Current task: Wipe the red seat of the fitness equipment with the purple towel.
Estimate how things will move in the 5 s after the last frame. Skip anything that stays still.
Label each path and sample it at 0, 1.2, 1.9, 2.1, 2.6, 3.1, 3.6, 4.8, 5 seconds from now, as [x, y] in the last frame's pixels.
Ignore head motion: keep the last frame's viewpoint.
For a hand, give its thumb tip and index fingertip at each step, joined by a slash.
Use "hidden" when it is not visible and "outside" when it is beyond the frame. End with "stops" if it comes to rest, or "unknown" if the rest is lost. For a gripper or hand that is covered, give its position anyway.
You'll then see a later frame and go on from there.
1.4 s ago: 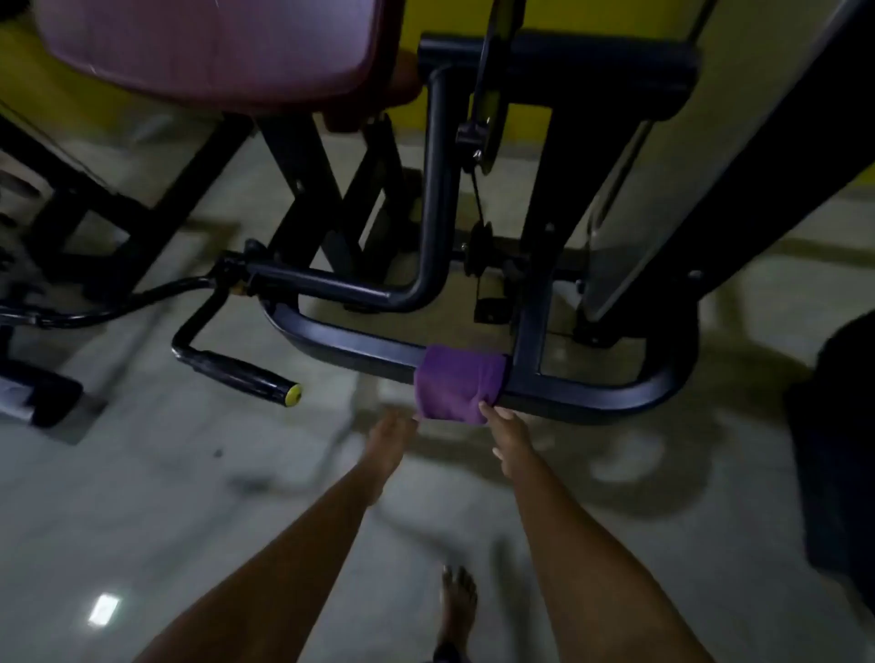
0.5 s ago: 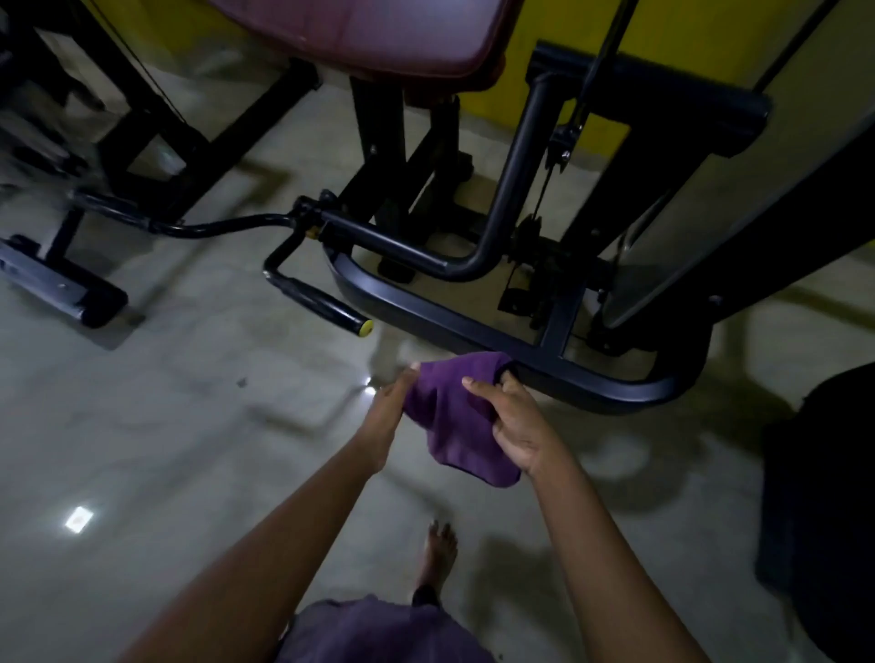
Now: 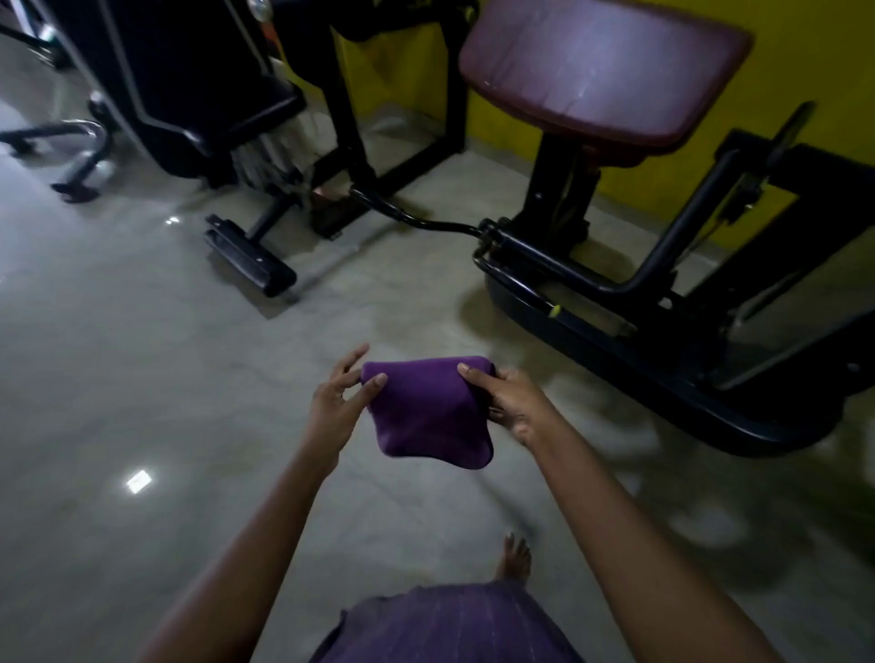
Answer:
purple towel: [431, 409] [382, 74] [474, 22] [482, 41] outside outside [502, 50] [560, 53] [547, 67]
left hand: [384, 376]/[390, 366] [370, 43]/[381, 34] [434, 11]/[442, 23] [454, 23]/[461, 33] [480, 9]/[488, 28] [484, 8]/[488, 29] [484, 17]/[482, 31] [520, 44]/[531, 19] [528, 50]/[540, 31]
right hand: [456, 369]/[459, 372] [377, 69]/[396, 37] [470, 21]/outside [466, 41]/[481, 19] outside outside [488, 51]/[510, 31] [546, 37]/[574, 25] [530, 68]/[553, 45]

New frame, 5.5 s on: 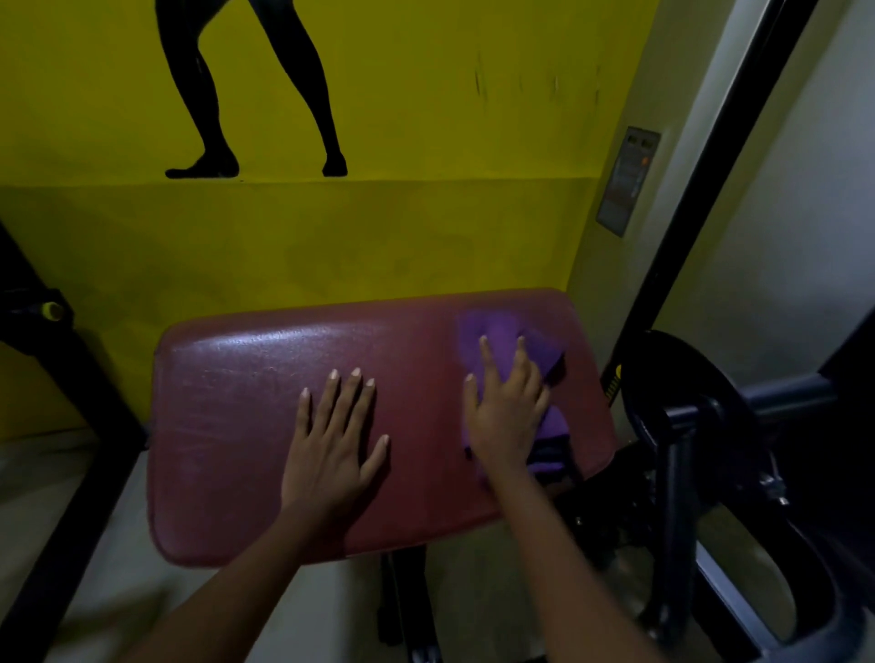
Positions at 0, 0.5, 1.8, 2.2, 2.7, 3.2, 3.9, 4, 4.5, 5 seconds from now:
purple towel: [513, 390] [491, 330] [578, 361] [599, 410] [578, 490] [380, 565] [344, 635] outside outside [424, 564]
left hand: [382, 433]/[364, 382] [446, 395]/[428, 352] [506, 416]/[503, 363] [506, 417]/[504, 363] [484, 438]/[486, 388] [338, 495]/[357, 445] [299, 519]/[318, 470] [293, 575]/[313, 534] [349, 654]/[406, 613] [357, 532]/[389, 517]
right hand: [457, 388]/[471, 350] [450, 317]/[453, 295] [566, 327]/[580, 301] [588, 387]/[601, 358] [587, 462]/[640, 452] [402, 529]/[454, 527] [340, 583]/[399, 540] [353, 615]/[398, 557] [410, 553]/[388, 500] [409, 481]/[377, 445]

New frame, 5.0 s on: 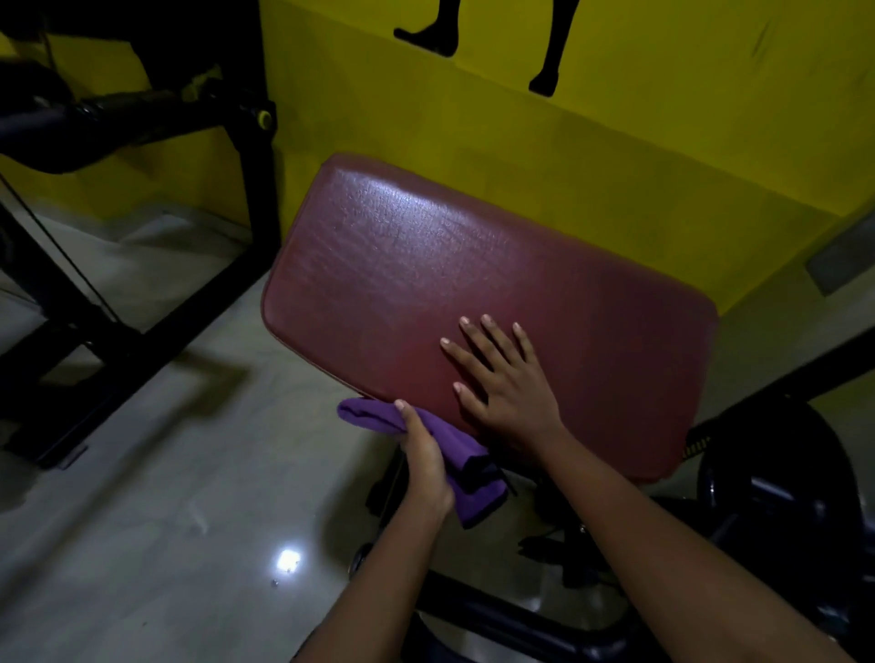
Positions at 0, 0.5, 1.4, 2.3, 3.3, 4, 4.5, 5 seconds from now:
purple towel: [435, 448] [389, 434] [278, 248] [210, 298] [243, 193] [381, 131] [480, 156] [563, 204]
left hand: [398, 387]/[426, 400] [368, 376]/[382, 384] [300, 176]/[329, 219] [220, 222]/[241, 243] [193, 116]/[212, 126] [366, 79]/[371, 89] [485, 113]/[491, 124] [605, 163]/[616, 177]
right hand: [459, 380]/[449, 335] [457, 375]/[450, 333] [352, 262]/[378, 223] [278, 273]/[316, 238] [259, 143]/[288, 159] [407, 97]/[415, 108] [504, 127]/[507, 154] [594, 191]/[604, 208]

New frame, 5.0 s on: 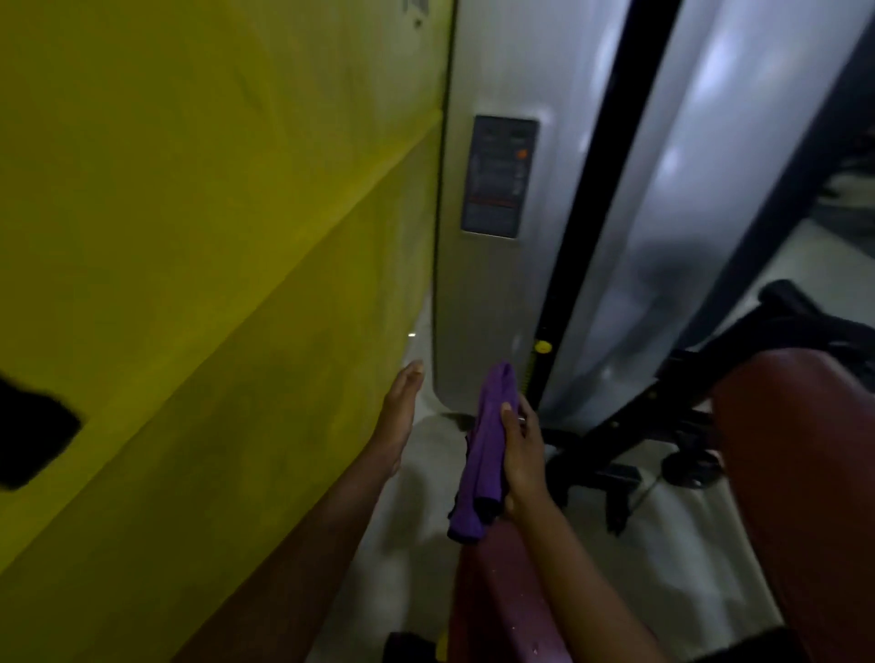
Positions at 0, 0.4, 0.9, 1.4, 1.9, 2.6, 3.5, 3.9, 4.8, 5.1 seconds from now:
purple towel: [484, 452] [589, 438] [677, 486] [719, 459] [803, 435] outside outside outside [793, 628] [742, 552]
left hand: [427, 366]/[427, 355] [581, 348]/[589, 340] [712, 405]/[765, 363] [728, 411]/[865, 400] [729, 408]/[856, 398] [804, 452]/outside [866, 538]/outside outside [842, 541]/outside [784, 468]/outside
right hand: [509, 401]/[515, 393] [630, 407]/[635, 406] [738, 464]/[772, 493] [767, 463]/[813, 483] [785, 411]/[843, 419] outside outside outside [826, 630]/outside [782, 573]/[817, 647]

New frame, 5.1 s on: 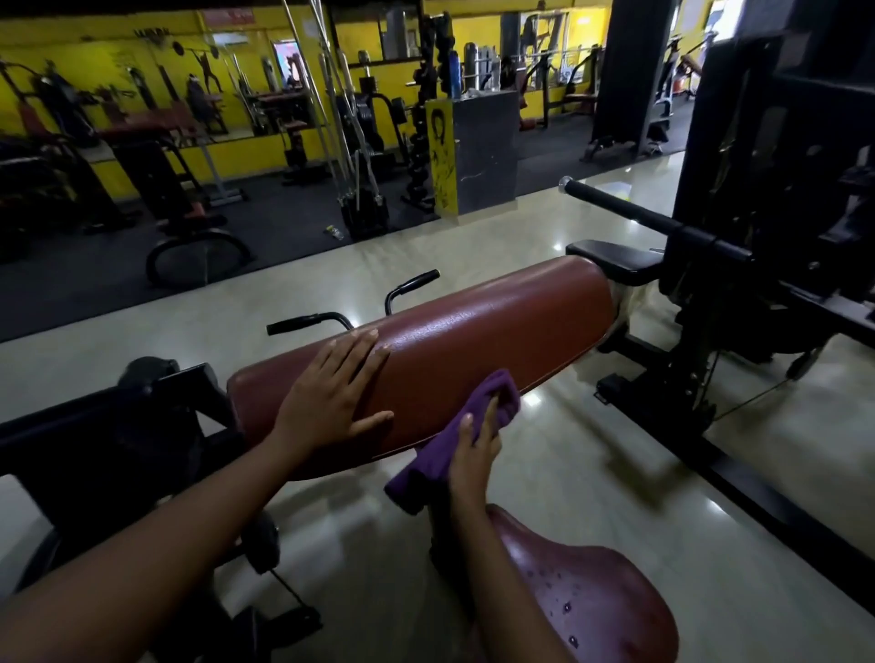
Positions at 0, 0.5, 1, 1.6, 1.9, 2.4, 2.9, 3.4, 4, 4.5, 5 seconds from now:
purple towel: [453, 440] [389, 496] [460, 524] [432, 458] [347, 488] [259, 463] [290, 487] [418, 524] [590, 578] [640, 609] [586, 649]
left hand: [394, 407]/[379, 345] [370, 423]/[363, 381] [397, 536]/[438, 464] [370, 453]/[382, 442] [285, 476]/[298, 475] [208, 405]/[224, 426] [222, 443]/[244, 461] [359, 486]/[339, 513] [557, 638]/[522, 613] outside outside
right hand: [468, 412]/[500, 397] [387, 469]/[414, 432] [447, 516]/[406, 484] [427, 402]/[386, 383] [426, 400]/[384, 381] [320, 400]/[301, 356] [322, 400]/[300, 356] [408, 422]/[381, 419] [570, 592]/[519, 569] [675, 653]/[602, 648] outside

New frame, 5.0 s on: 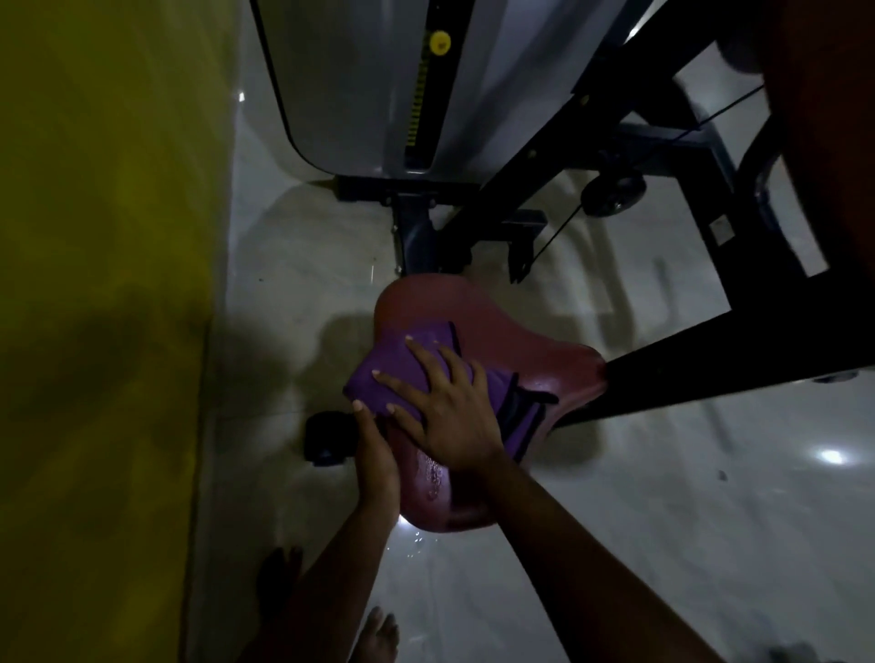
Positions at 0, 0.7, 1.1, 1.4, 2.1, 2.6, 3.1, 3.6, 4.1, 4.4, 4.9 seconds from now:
purple towel: [444, 391] [425, 316] [487, 309] [531, 372] [582, 411] [533, 467] [472, 502] [421, 339] [516, 323] [511, 400] [521, 499]
left hand: [360, 402]/[381, 389] [382, 388]/[372, 387] [396, 379]/[382, 385] [401, 381]/[387, 387] [399, 398]/[382, 399] [398, 398]/[383, 397] [358, 416]/[391, 416] [339, 364]/[383, 375] [388, 350]/[378, 360] [389, 347]/[384, 363] [418, 423]/[417, 410]
right hand: [390, 405]/[384, 370] [376, 332]/[374, 315] [440, 292]/[452, 266] [485, 377]/[495, 342] [567, 393]/[608, 395] [532, 431]/[568, 407] [423, 523]/[437, 473] [367, 377]/[373, 356] [476, 315]/[486, 285] [459, 387]/[478, 360] [524, 477]/[534, 426]

